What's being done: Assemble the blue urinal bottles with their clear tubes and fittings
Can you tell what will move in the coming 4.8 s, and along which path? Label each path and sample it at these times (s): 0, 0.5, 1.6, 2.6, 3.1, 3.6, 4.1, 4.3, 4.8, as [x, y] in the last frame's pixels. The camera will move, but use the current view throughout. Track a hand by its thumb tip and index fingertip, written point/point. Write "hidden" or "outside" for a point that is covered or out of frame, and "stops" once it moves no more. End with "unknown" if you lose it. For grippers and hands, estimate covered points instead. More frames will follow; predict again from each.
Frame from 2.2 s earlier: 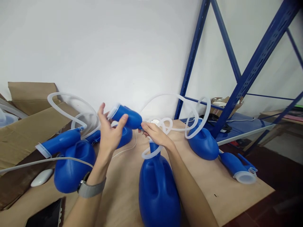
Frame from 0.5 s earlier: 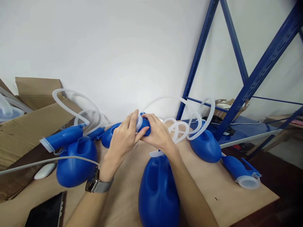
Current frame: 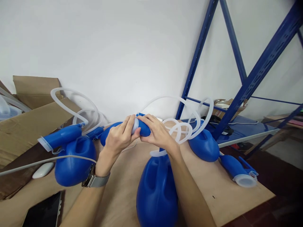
blue funnel receiver with handle: [143, 127] [145, 127] [151, 127] [160, 118] [175, 112] [165, 114] [173, 113] [167, 114] [162, 115]
coiled clear tube with cap: [174, 132] [174, 132] [174, 132] [174, 132] [152, 146] [147, 148] [145, 145] [147, 145] [132, 161]
translucent round lid with tab: [135, 125] [117, 117] [132, 155] [132, 155] [132, 155] hidden hidden hidden hidden
white plastic ring: hidden [138, 128] [145, 128] [133, 150] [121, 177] stops
left hand: [137, 127]/[134, 116] [122, 116]/[122, 114] [145, 138]/[142, 136] [132, 157]/[130, 156] [151, 137]/[149, 131] [148, 133]/[146, 133] [146, 134]/[147, 128] [153, 132]/[153, 125] [152, 130]/[149, 131]
right hand: [142, 135]/[136, 117] [143, 135]/[138, 120] [151, 134]/[144, 119] [152, 124]/[157, 109] [168, 109]/[176, 105] [156, 111]/[166, 104] [166, 107]/[174, 102] [163, 108]/[171, 102] [156, 113]/[164, 105]

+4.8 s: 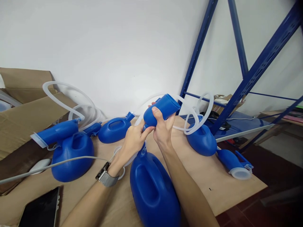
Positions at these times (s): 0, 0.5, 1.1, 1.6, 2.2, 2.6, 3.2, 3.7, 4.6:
blue funnel receiver with handle: [161, 110] [160, 111] [160, 109] [152, 103] [149, 102] [159, 105] [166, 113] [164, 117] [186, 104]
large blue urinal bottle: [154, 188] [154, 188] [154, 188] [154, 188] [169, 160] [169, 152] stops
coiled clear tube with cap: [128, 156] [133, 153] [127, 156] [145, 130] [135, 143] [138, 116] [142, 129] [146, 152] [141, 125]
left hand: [150, 125]/[148, 126] [156, 127]/[147, 133] [147, 123]/[146, 126] [144, 121]/[141, 124] [143, 118]/[140, 123] [150, 125]/[146, 125] [160, 130]/[145, 142] [148, 131]/[138, 145] [151, 122]/[141, 133]
right hand: [154, 107]/[163, 99] [153, 114]/[156, 101] [157, 102]/[166, 97] [152, 109]/[165, 106] [145, 146]/[150, 126] [154, 97]/[157, 95] [167, 112]/[158, 98] [169, 122]/[159, 99] [187, 91]/[178, 92]

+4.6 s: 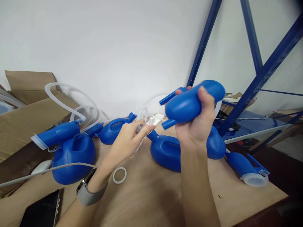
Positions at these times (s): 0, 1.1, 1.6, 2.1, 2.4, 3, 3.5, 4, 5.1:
blue funnel receiver with handle: [192, 103] [139, 168] [142, 173] stops
coiled clear tube with cap: [142, 126] [133, 135] [134, 135] [144, 140] [138, 122] [131, 124] [128, 125] [128, 126] [126, 126]
left hand: [153, 123]/[141, 136] [118, 123]/[117, 118] [119, 129]/[112, 115] [143, 131]/[145, 126] [147, 141]/[151, 130] [143, 138]/[151, 130] [145, 141]/[148, 136] [143, 140]/[149, 132] [144, 143]/[146, 135]
right hand: [193, 88]/[182, 90] [133, 173]/[134, 159] [158, 131]/[158, 133] [161, 130]/[160, 130] [160, 131]/[161, 122] [153, 147]/[151, 124] [153, 149]/[149, 125] [151, 144]/[150, 124] [151, 148]/[148, 126]

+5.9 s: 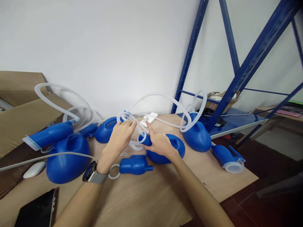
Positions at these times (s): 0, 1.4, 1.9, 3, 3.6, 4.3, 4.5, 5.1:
blue funnel receiver with handle: [134, 165] [134, 165] [134, 165] [134, 165] [134, 165] [137, 158] [140, 154] [134, 165]
large blue urinal bottle: [165, 149] [173, 149] [173, 150] [172, 151] [175, 147] stops
coiled clear tube with cap: [128, 121] [132, 138] stops
white plastic ring: [142, 137] [154, 140] [155, 141] [155, 143] [139, 131] [125, 142] [120, 146] [128, 160]
left hand: [129, 129]/[133, 127] [157, 144]/[152, 144] [158, 144]/[150, 147] [157, 146]/[150, 147] [143, 137]/[135, 139] [129, 146]/[127, 149] [125, 148]/[121, 154] [129, 151]/[133, 149]
right hand: [143, 144]/[147, 122] [153, 145]/[155, 138] [153, 145]/[154, 140] [150, 149]/[153, 141] [155, 148]/[157, 132] [140, 169]/[141, 148] [143, 162]/[144, 144] [140, 168]/[141, 153]

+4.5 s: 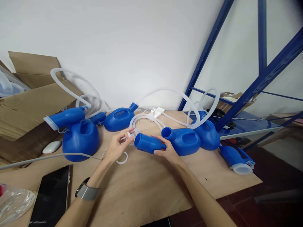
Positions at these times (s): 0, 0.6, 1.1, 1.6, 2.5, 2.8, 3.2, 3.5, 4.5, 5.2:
blue funnel receiver with handle: [149, 144] [143, 153] [144, 148] [145, 150] [150, 152] [147, 148] [117, 137] [118, 139] [120, 160] [120, 160]
large blue urinal bottle: [184, 142] [184, 142] [184, 142] [184, 142] [184, 142] [184, 142] [184, 142] [184, 142] [184, 142] [179, 150]
white plastic ring: [122, 158] [122, 158] [122, 158] [122, 158] [122, 158] [122, 158] [122, 158] [134, 164] [153, 141] [163, 137]
white plastic ring: [129, 135] [135, 149] [133, 145] [133, 148] [139, 148] [134, 145] hidden hidden hidden hidden
left hand: [135, 137]/[130, 142] [138, 140]/[141, 139] [133, 135]/[139, 133] [133, 138]/[139, 137] [142, 148]/[140, 133] [140, 143]/[137, 133] [107, 129]/[110, 130] unknown
right hand: [151, 152]/[151, 136] [147, 157]/[147, 145] [149, 149]/[149, 143] [150, 146]/[147, 139] [153, 144]/[146, 145] [159, 137]/[145, 139] [130, 168]/[127, 154] [132, 171]/[133, 167] [164, 148]/[165, 127] [174, 147]/[180, 135]

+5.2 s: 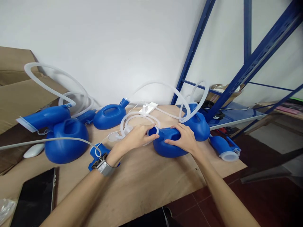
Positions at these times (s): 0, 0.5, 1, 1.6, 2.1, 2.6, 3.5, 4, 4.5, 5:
large blue urinal bottle: [170, 143] [168, 147] [168, 147] [170, 145] [182, 138] stops
coiled clear tube with cap: [137, 123] [137, 123] [137, 123] [137, 123] [137, 123] [137, 130] stops
white plastic ring: [153, 131] [151, 139] [156, 131] [161, 121] stops
left hand: [159, 135]/[158, 128] [156, 113]/[161, 124] [170, 127]/[174, 125] [146, 115]/[149, 117] [114, 136]/[116, 134] [115, 144]/[115, 140] [117, 139]/[114, 130] [122, 137]/[114, 125] [122, 135]/[118, 127] [125, 133]/[121, 127]
right hand: [165, 140]/[171, 128] [161, 144]/[169, 133] [161, 142]/[167, 131] [165, 137]/[171, 130] [154, 142]/[151, 136] [144, 133]/[149, 125] [146, 137]/[152, 126] [144, 137]/[149, 129] unknown

